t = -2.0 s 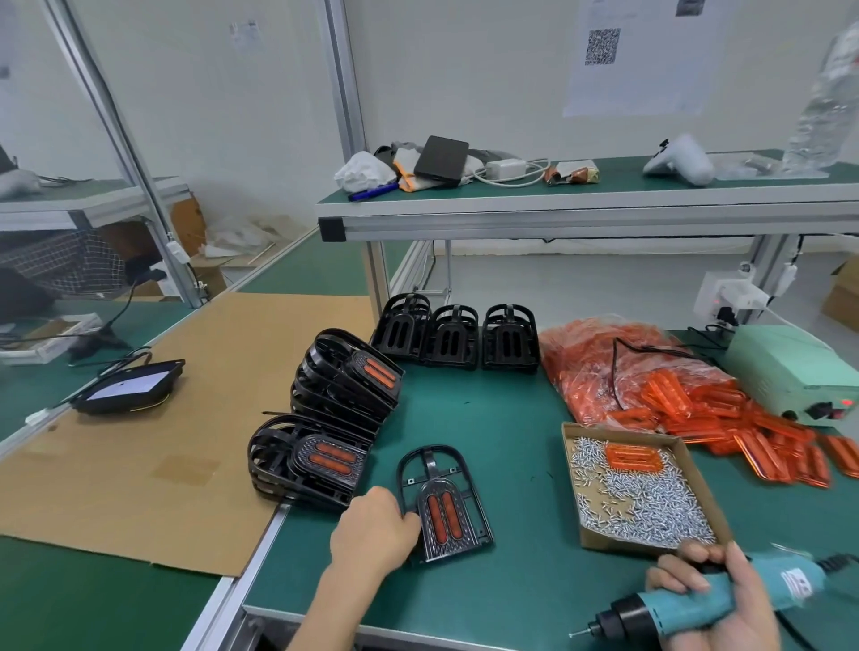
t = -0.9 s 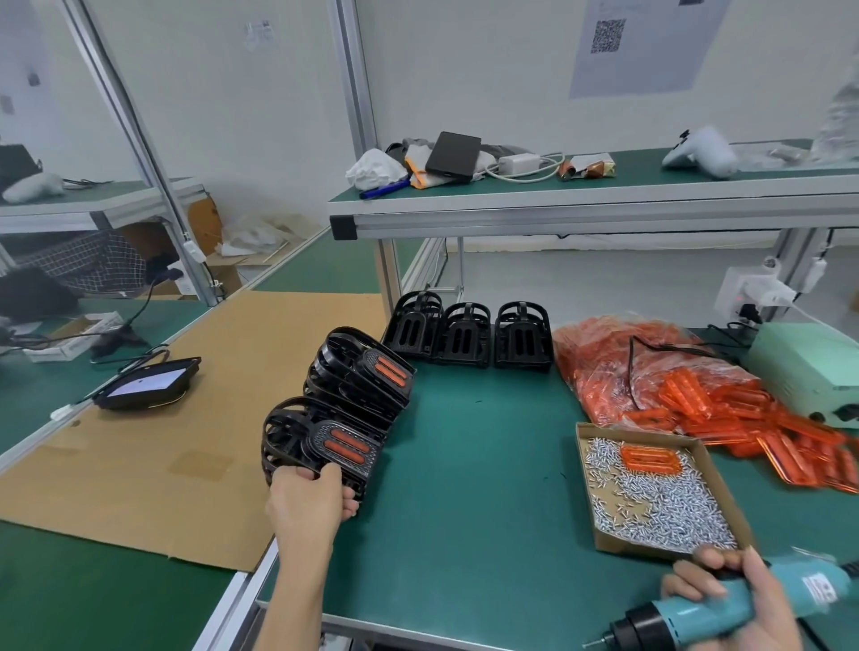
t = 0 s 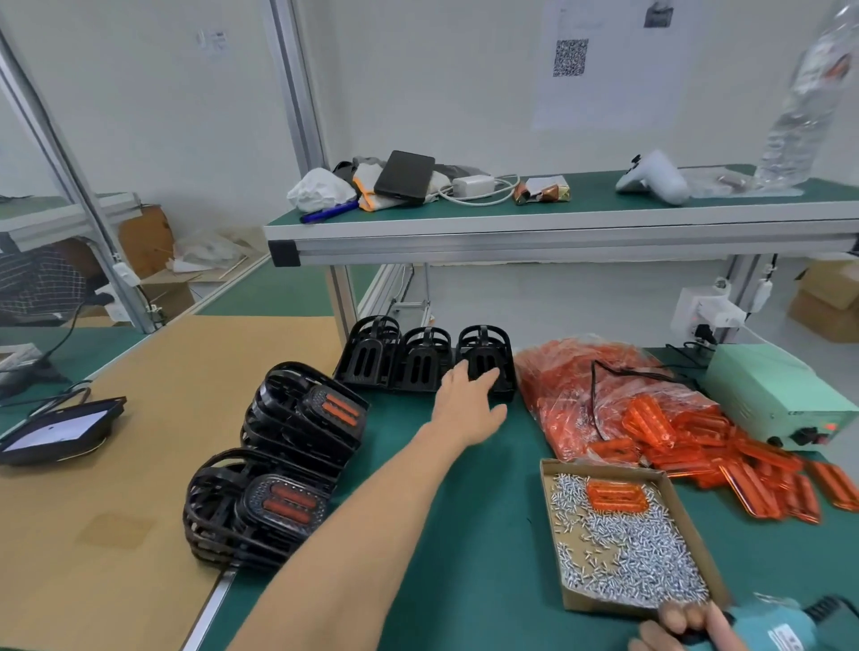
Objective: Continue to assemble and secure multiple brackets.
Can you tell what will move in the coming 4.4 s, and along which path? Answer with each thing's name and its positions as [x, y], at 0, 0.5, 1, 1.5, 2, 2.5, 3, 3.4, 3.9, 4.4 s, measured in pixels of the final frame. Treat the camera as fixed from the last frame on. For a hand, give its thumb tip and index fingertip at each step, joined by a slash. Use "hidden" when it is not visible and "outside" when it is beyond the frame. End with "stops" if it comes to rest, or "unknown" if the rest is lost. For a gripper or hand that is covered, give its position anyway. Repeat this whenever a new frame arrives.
teal electric screwdriver: hidden hidden [734, 639] outside outside outside outside stops
black pedal bracket: [485, 354] [486, 351] [470, 396] [473, 574] [485, 575] stops
orange reflector: [616, 497] [616, 497] [616, 497] [616, 497] [616, 497] [616, 497] [634, 484] [474, 549] [482, 574] [482, 580]
left hand: [502, 406]/[493, 369] [496, 400]/[499, 378] [475, 434]/[470, 406] [450, 596]/[450, 591] [446, 604]/[438, 596] [622, 494]/[624, 473] [616, 487]/[615, 488] [488, 553]/[482, 545] [512, 626]/[479, 601] [495, 642]/[493, 629]

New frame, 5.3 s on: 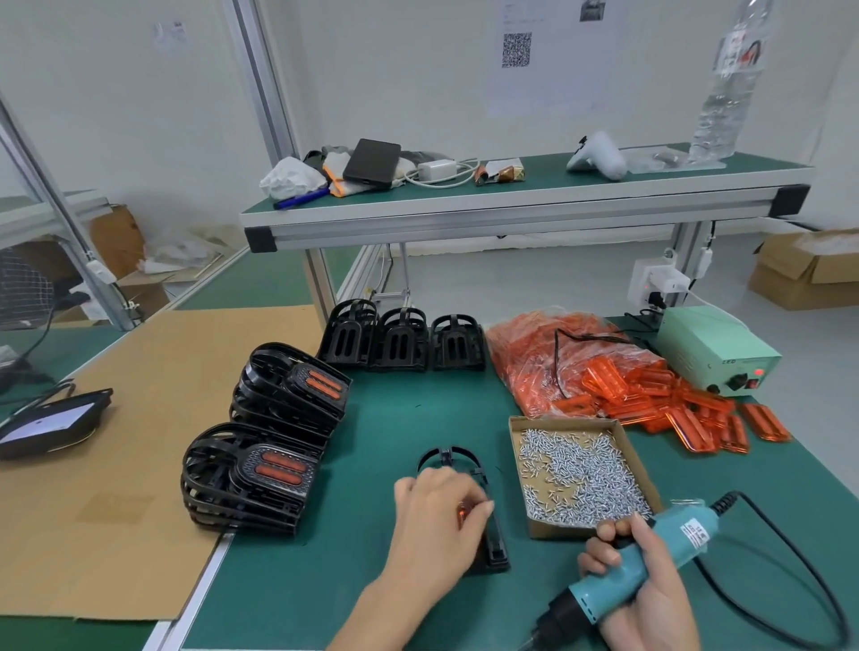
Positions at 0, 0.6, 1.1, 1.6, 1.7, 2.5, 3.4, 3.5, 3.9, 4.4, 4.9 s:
teal electric screwdriver: [632, 566] [632, 566] [633, 569] [656, 538] [649, 527] [624, 517] [481, 406] [478, 406] [474, 407] [442, 416] [448, 416]
left hand: [492, 504]/[480, 511] [551, 468]/[554, 472] [568, 465]/[567, 471] [499, 538]/[501, 540] [499, 553]/[502, 559] [486, 551]/[494, 571] [461, 494]/[457, 500] [460, 495]/[455, 504] [462, 499]/[458, 499] [458, 502]/[451, 503] [484, 568]/[470, 546]
right hand: [628, 512]/[623, 530] [628, 513]/[619, 530] [631, 516]/[622, 535] [677, 485]/[665, 502] [668, 470]/[660, 490] [641, 464]/[630, 481] [448, 382]/[452, 395] [445, 382]/[449, 397] [438, 387]/[444, 403] [403, 405]/[412, 427] [408, 404]/[416, 428]

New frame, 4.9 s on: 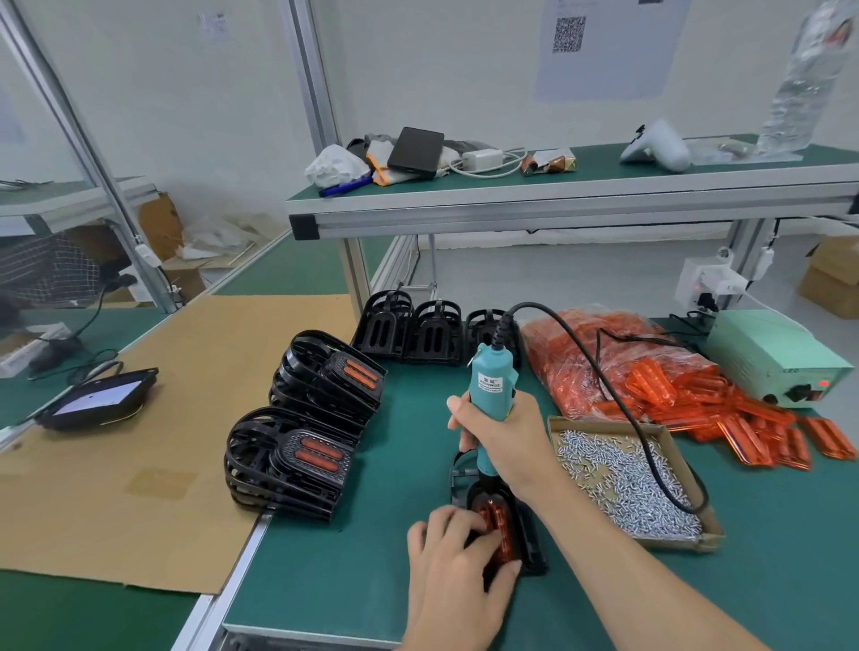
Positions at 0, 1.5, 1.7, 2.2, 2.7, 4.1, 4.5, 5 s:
teal electric screwdriver: [493, 412] [500, 418] [498, 429] [632, 456] [700, 585] [684, 536] [682, 537] [650, 486]
small silver screw: hidden hidden hidden hidden hidden [536, 560] [539, 564] [508, 547]
left hand: [522, 569]/[507, 545] [522, 582]/[505, 552] [519, 581]/[504, 549] [510, 555]/[505, 537] [603, 497]/[595, 480] [527, 543]/[534, 566] [523, 553]/[528, 579] [511, 555]/[512, 560]
right hand: [451, 397]/[459, 423] [456, 406]/[459, 422] [450, 429]/[453, 442] [641, 404]/[630, 419] [721, 531]/[705, 543] [706, 479]/[695, 497] [702, 479]/[689, 497] [649, 432]/[644, 449]

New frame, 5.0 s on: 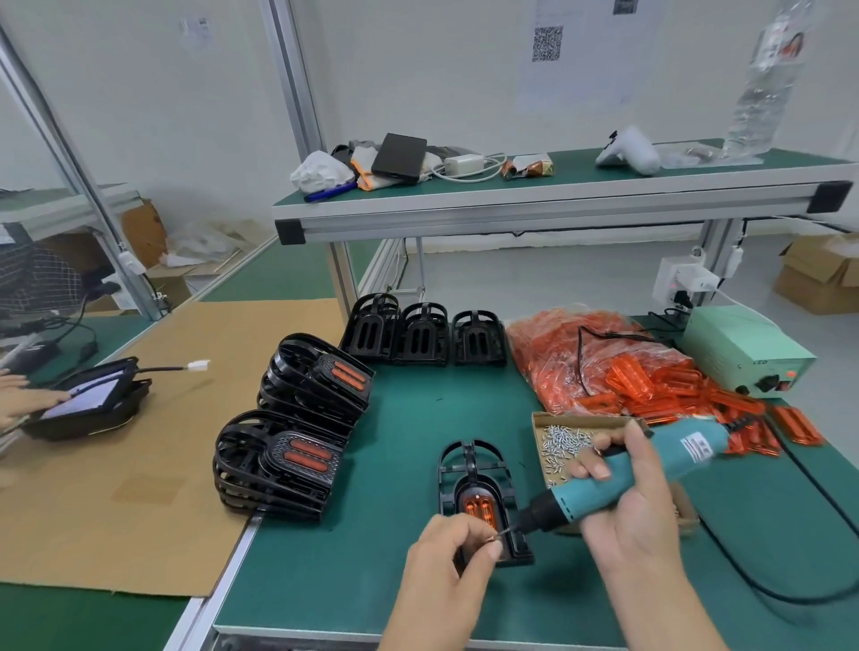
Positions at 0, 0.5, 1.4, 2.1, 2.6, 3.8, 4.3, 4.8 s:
teal electric screwdriver: [625, 472] [522, 435] [483, 444] [491, 456] [591, 446] [657, 563] stops
black pedal bracket: [479, 502] [479, 502] [479, 502] [479, 502] [479, 502] [442, 494] [425, 509] [278, 429]
orange reflector: [481, 514] [481, 514] [481, 514] [481, 514] [481, 514] hidden [427, 521] [302, 435]
left hand: [496, 544]/[497, 550] [497, 552]/[490, 543] [489, 569]/[485, 549] [494, 571]/[486, 549] [488, 562]/[486, 539] [448, 473]/[432, 462] [384, 494]/[368, 509] [266, 458]/[216, 436]
right hand: [623, 421]/[619, 438] [484, 406]/[489, 426] [436, 433]/[447, 458] [442, 454]/[454, 472] [578, 407]/[581, 415] [665, 506]/[655, 524] [663, 504]/[653, 525] [655, 501]/[644, 522]

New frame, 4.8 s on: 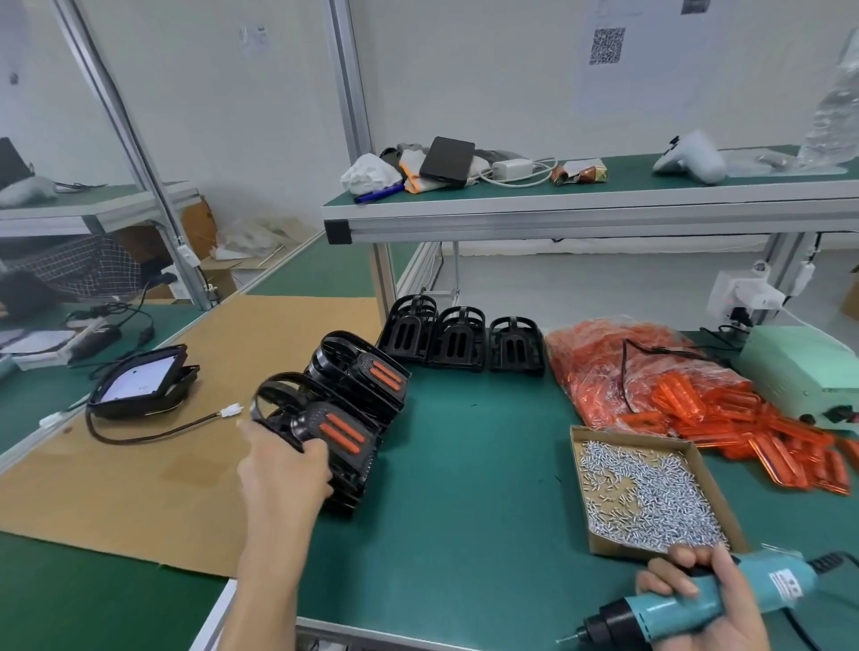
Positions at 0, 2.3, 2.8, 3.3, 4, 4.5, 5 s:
black pedal bracket: [458, 337] [458, 337] hidden hidden [523, 516] [531, 515] [521, 502]

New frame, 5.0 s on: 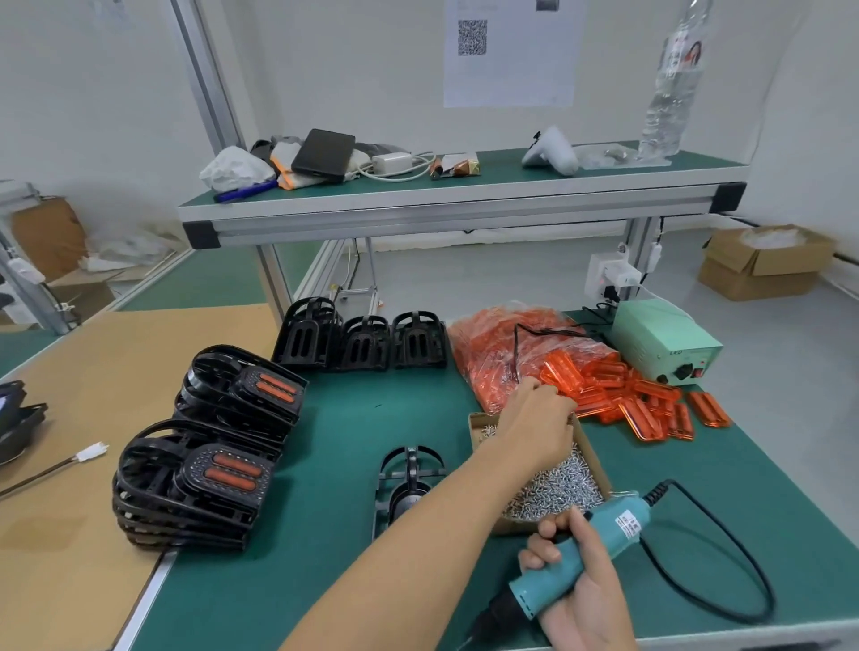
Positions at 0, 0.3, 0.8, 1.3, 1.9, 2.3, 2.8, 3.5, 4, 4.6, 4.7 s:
orange reflector: hidden hidden [555, 370] [528, 401] [418, 524] [419, 530] [420, 532] [420, 531] [428, 530] [419, 519] [419, 519]
left hand: [565, 418]/[574, 406] [593, 414]/[591, 381] [582, 406]/[569, 386] [515, 409]/[518, 397] [417, 555]/[417, 538] [419, 562]/[419, 546] [415, 555]/[419, 551] [418, 555]/[420, 542] [452, 527]/[442, 522] [495, 486]/[506, 466] [493, 483]/[504, 475]

